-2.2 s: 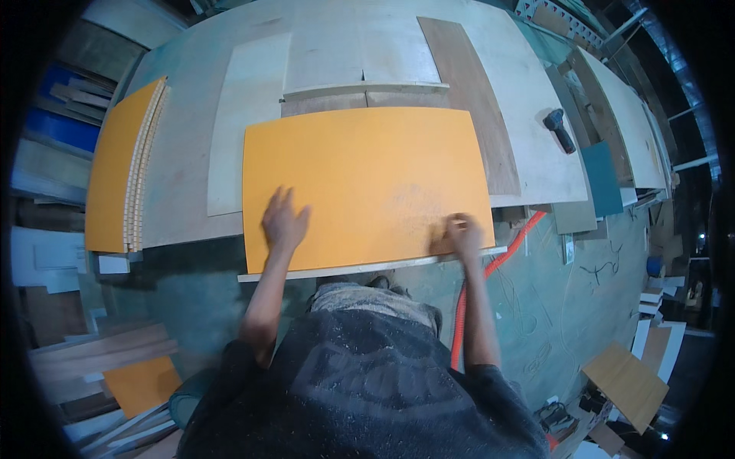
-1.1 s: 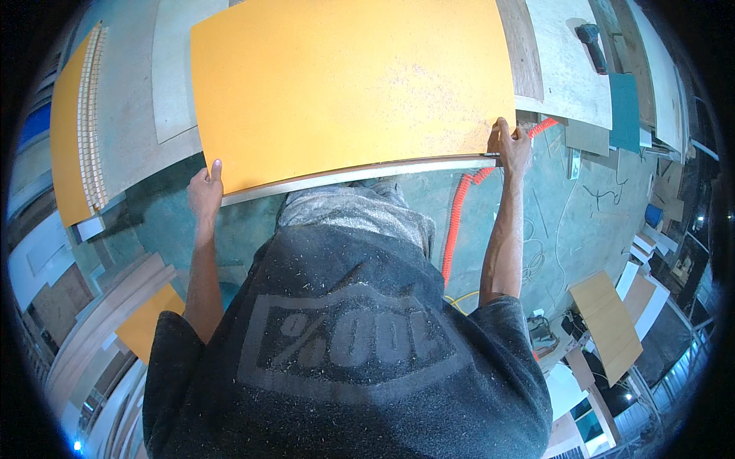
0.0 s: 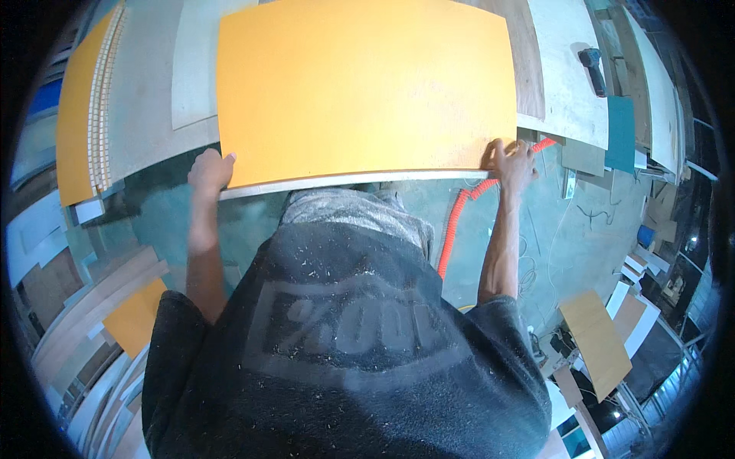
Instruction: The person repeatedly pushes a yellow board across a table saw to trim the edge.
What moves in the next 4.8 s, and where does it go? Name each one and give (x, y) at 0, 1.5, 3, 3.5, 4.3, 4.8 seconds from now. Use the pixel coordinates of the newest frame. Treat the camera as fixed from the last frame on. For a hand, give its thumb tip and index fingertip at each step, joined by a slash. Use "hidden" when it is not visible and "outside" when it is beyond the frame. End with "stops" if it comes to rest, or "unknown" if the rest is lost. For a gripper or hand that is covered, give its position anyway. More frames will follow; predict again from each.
yellow laminated board: (367, 83) outside (366, 55) (369, 79) (370, 85) (373, 90)
wooden saw sled with pale fence: (358, 178) (354, 0) (363, 147) (366, 180) stops
left hand: (231, 155)/(215, 162) outside (352, 78)/(338, 45) (294, 121)/(276, 95) (236, 160)/(228, 176) (236, 164)/(229, 180)
right hand: (498, 138)/(518, 138) (403, 14)/outside (416, 155)/(417, 130) (469, 154)/(478, 147) (505, 139)/(507, 150) (509, 143)/(508, 154)

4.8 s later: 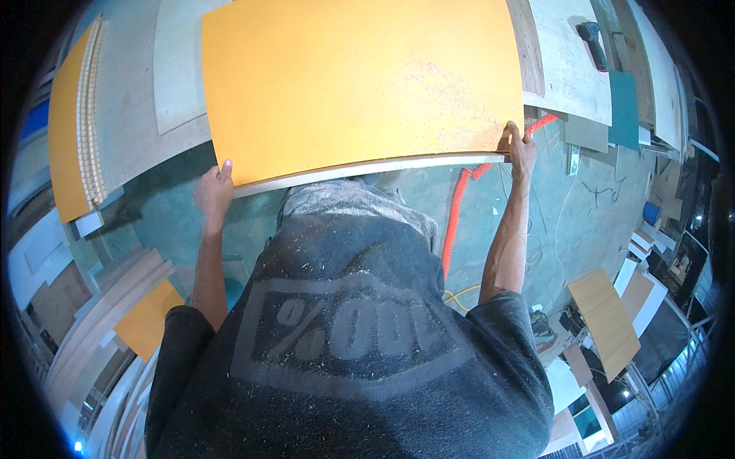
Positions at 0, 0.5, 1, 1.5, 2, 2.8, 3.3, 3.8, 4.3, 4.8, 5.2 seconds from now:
yellow laminated board: (363, 73) (362, 72) (366, 73) (361, 73) (361, 76) (356, 3) outside outside outside outside (360, 56)
wooden saw sled with pale fence: (361, 170) (361, 170) (361, 170) (361, 170) (358, 169) (354, 86) (344, 14) outside outside (343, 49) (356, 160)
left hand: (228, 161)/(222, 178) (227, 162)/(221, 179) (228, 160)/(221, 177) (229, 164)/(221, 175) (334, 107)/(312, 67) (334, 48)/(320, 10) outside outside outside (335, 18)/outside (345, 118)/(333, 67)
right hand: (511, 122)/(510, 133) (511, 121)/(513, 130) (512, 121)/(514, 128) (515, 119)/(515, 130) (423, 170)/(431, 140) (408, 99)/(398, 77) (394, 27)/(394, 6) outside outside (406, 60)/(403, 41) (411, 162)/(411, 140)

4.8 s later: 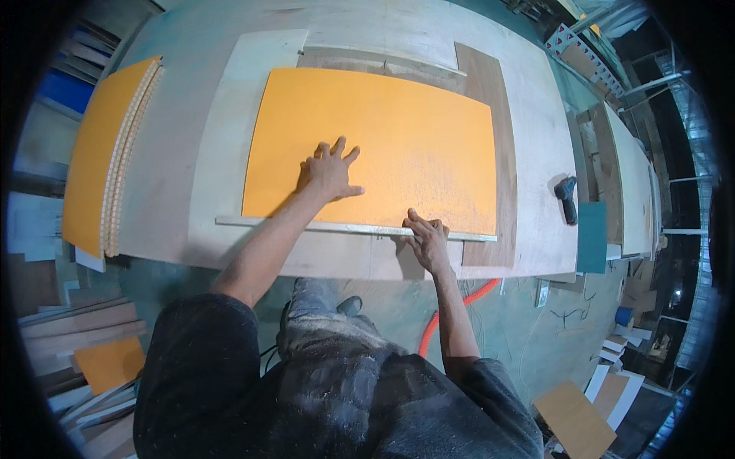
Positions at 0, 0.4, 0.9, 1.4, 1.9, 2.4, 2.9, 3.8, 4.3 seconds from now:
yellow laminated board: (374, 149) (370, 234) (374, 243) (371, 242) (371, 246) (373, 248) (375, 247) (376, 244) (382, 190)
wooden saw sled with pale fence: (359, 229) (352, 320) (353, 331) (353, 331) (353, 331) (353, 331) (353, 331) (355, 327) (362, 276)
left hand: (358, 191)/(355, 147) (348, 284)/(348, 239) (268, 265)/(246, 251) (252, 277)/(243, 280) (256, 283)/(241, 288) (255, 284)/(241, 291) (257, 285)/(244, 287) (349, 239)/(340, 197) (350, 187)/(341, 147)
right hand: (405, 240)/(406, 221) (392, 323)/(396, 306) (486, 299)/(496, 298) (476, 290)/(480, 293) (483, 290)/(484, 295) (484, 295)/(489, 299) (489, 295)/(487, 299) (387, 330)/(391, 316) (390, 283)/(397, 267)

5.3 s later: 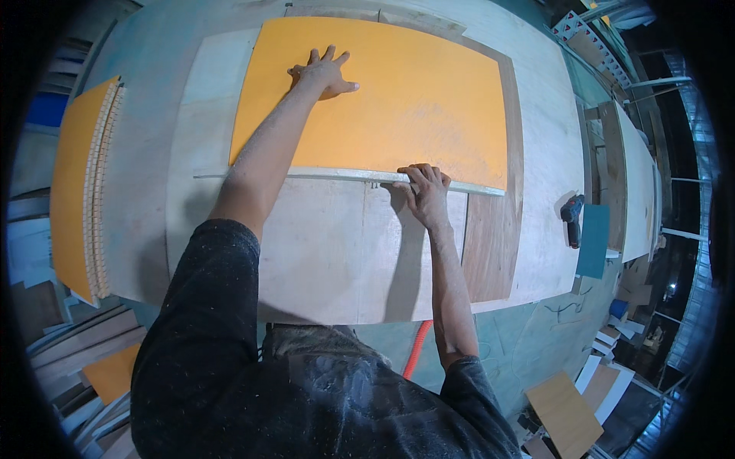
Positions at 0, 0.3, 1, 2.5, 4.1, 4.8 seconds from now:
yellow laminated board: (377, 99) (372, 68) (374, 110) (363, 266) (374, 275) (370, 276)
wooden saw sled with pale fence: (356, 176) (354, 135) (354, 184) (344, 360) stops
left hand: (353, 87)/(346, 52) (359, 60)/(350, 29) unknown
right hand: (395, 184)/(403, 169) (398, 145)/(406, 133) (397, 195)/(406, 181) (471, 300)/(476, 303) (485, 310)/(490, 310) (485, 311)/(490, 313)

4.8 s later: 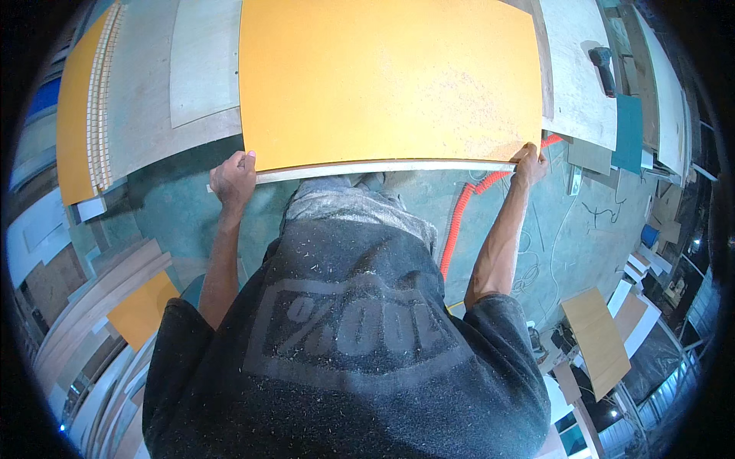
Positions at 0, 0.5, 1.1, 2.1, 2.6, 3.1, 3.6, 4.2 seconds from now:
yellow laminated board: (392, 76) (391, 76) (395, 65) outside outside outside outside (389, 46)
wooden saw sled with pale fence: (367, 168) (367, 168) (368, 167) (371, 67) outside outside outside (367, 142)
left hand: (250, 153)/(245, 163) (252, 153)/(245, 163) (289, 100)/(278, 80) outside outside outside outside (357, 47)/(348, 21)
right hand: (529, 142)/(534, 149) (531, 142)/(533, 148) (447, 162)/(459, 137) (421, 80)/(416, 56) (413, 0)/outside outside outside (418, 149)/(418, 130)

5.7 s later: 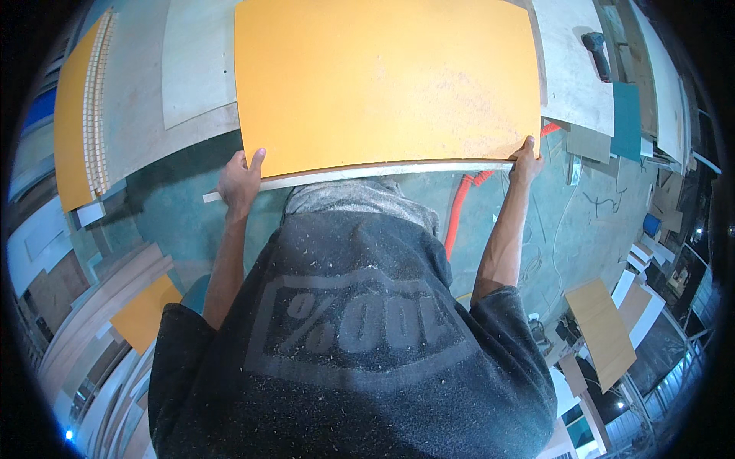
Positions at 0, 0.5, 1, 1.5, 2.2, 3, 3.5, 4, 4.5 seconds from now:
yellow laminated board: (388, 78) (389, 79) (385, 76) (390, 65) (380, 11) outside outside outside outside
wooden saw sled with pale fence: (365, 172) (365, 172) (365, 172) (365, 172) (360, 101) outside outside outside (355, 67)
left hand: (262, 151)/(249, 165) (263, 153)/(247, 168) (260, 155)/(245, 167) (314, 90)/(291, 64) (337, 19)/outside outside unknown
right hand: (528, 135)/(531, 141) (530, 135)/(532, 143) (525, 134)/(527, 140) (454, 145)/(471, 129) (407, 110)/(397, 83) outside outside outside (386, 74)/(396, 61)

